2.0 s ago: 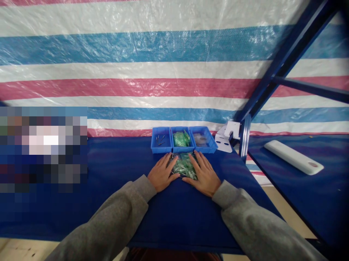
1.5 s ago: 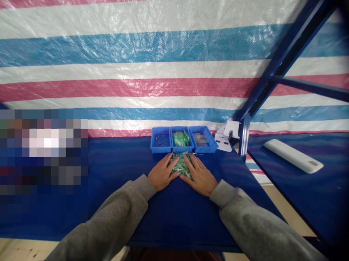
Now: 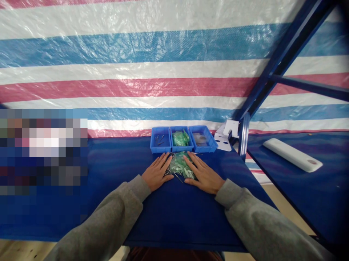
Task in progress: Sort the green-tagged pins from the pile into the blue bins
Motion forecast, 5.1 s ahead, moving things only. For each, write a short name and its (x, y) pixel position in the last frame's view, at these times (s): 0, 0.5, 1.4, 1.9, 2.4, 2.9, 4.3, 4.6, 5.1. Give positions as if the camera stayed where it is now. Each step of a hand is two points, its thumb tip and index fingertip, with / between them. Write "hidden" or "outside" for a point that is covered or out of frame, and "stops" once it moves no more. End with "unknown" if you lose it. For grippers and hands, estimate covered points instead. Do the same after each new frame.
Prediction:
small green plastic bag: hidden hidden (180, 158) (180, 158) (180, 153) (176, 153) (177, 152) (177, 153) (179, 150)
left hand: (173, 178)/(173, 158) (175, 175)/(174, 156) (170, 145)/(173, 145) (168, 148)/(170, 148) (177, 156)/(176, 153) (172, 153)/(176, 150) (173, 153)/(175, 150) (174, 153)/(174, 153) (174, 153)/(174, 150)
right hand: (186, 182)/(184, 157) (184, 176)/(184, 155) (177, 161)/(184, 155) (182, 153)/(182, 156) (186, 149)/(184, 150) (181, 154)/(179, 151) (183, 152)/(181, 152) (182, 153)/(179, 155) (182, 153)/(181, 148)

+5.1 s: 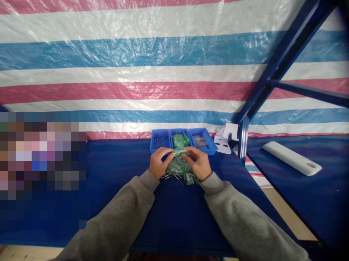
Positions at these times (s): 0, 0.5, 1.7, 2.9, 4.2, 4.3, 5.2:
small green plastic bag: (179, 152) (177, 156) (180, 152) (178, 153) (178, 154) (178, 156) (181, 140)
right hand: (182, 155)/(181, 151) (181, 157)/(180, 159) (184, 153)/(184, 153) (183, 154)/(182, 150) (182, 155)/(182, 158) (181, 155)/(181, 159) (183, 138)/(184, 139)

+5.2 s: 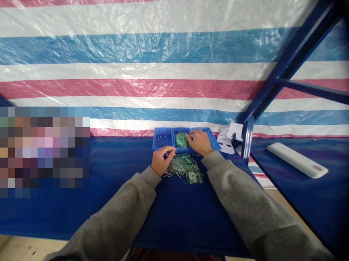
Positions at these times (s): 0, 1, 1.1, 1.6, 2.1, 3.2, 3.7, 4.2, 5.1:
small green plastic bag: hidden hidden hidden (192, 171) (187, 155) (181, 149) (183, 153) (181, 153) (183, 150)
right hand: (187, 136)/(188, 138) (182, 161)/(185, 160) (182, 167)/(184, 162) (188, 167)/(190, 167) (190, 148)/(190, 148) (193, 151)/(189, 142) (187, 154)/(185, 155) (189, 155)/(183, 152) (190, 154)/(185, 150)

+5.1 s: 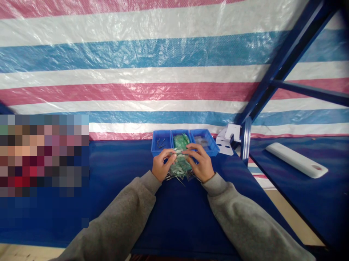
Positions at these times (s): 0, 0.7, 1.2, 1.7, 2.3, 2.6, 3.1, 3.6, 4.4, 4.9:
small green plastic bag: (181, 153) (180, 155) (181, 155) (180, 153) (181, 153) (181, 151) (179, 153) (180, 154) (180, 159) (191, 130)
left hand: (175, 157)/(175, 153) (174, 155)/(175, 152) (180, 159)/(178, 155) (176, 155)/(177, 157) (174, 155)/(174, 148) (174, 157)/(177, 150) (174, 154)/(174, 152) (177, 157)/(178, 154) (178, 157)/(177, 159) (172, 153)/(172, 152)
right hand: (188, 156)/(182, 153) (187, 157)/(182, 154) (187, 155)/(187, 146) (184, 156)/(184, 160) (186, 156)/(186, 159) (187, 154)/(187, 146) (186, 157)/(183, 147) (185, 157)/(182, 154) (185, 156)/(183, 155) (193, 132)/(193, 134)

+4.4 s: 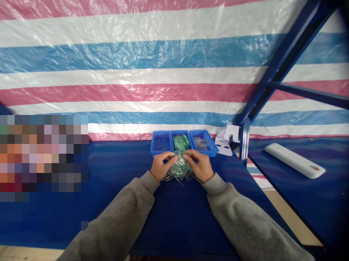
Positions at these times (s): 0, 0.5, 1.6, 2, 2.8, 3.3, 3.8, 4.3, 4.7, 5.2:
small green plastic bag: (180, 159) (191, 131) (180, 136) stops
thin metal pin: hidden hidden hidden hidden (185, 159) (178, 157) (178, 156) (178, 155) (179, 154) (176, 158)
left hand: (178, 158)/(177, 160) (171, 153)/(172, 152) (157, 148)/(167, 155) (165, 150)/(170, 157) (169, 152)/(171, 151) (175, 159)/(177, 158) (175, 158)/(176, 159) (172, 157)/(173, 157) (173, 157)/(177, 156) (174, 156)/(174, 152)
right hand: (185, 156)/(183, 155) (193, 133)/(193, 135) (176, 174)/(176, 172) (180, 184)/(184, 184) (186, 165)/(187, 166) (183, 156)/(182, 159) (182, 158)/(181, 161) (185, 155)/(182, 159) (186, 155)/(183, 157) (181, 161)/(178, 159)

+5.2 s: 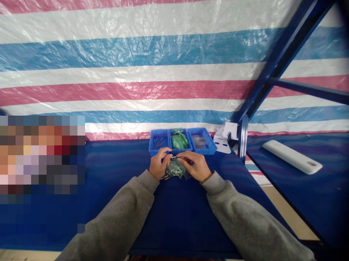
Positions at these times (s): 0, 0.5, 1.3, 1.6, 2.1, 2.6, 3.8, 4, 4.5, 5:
left hand: (172, 155)/(172, 151) (172, 156)/(173, 154) (174, 158)/(174, 158) (171, 156)/(172, 157) (172, 156)/(172, 155) (173, 156)/(174, 158) (172, 156)/(175, 156) (171, 155)/(175, 154) (172, 157)/(175, 152) (168, 153)/(165, 163)

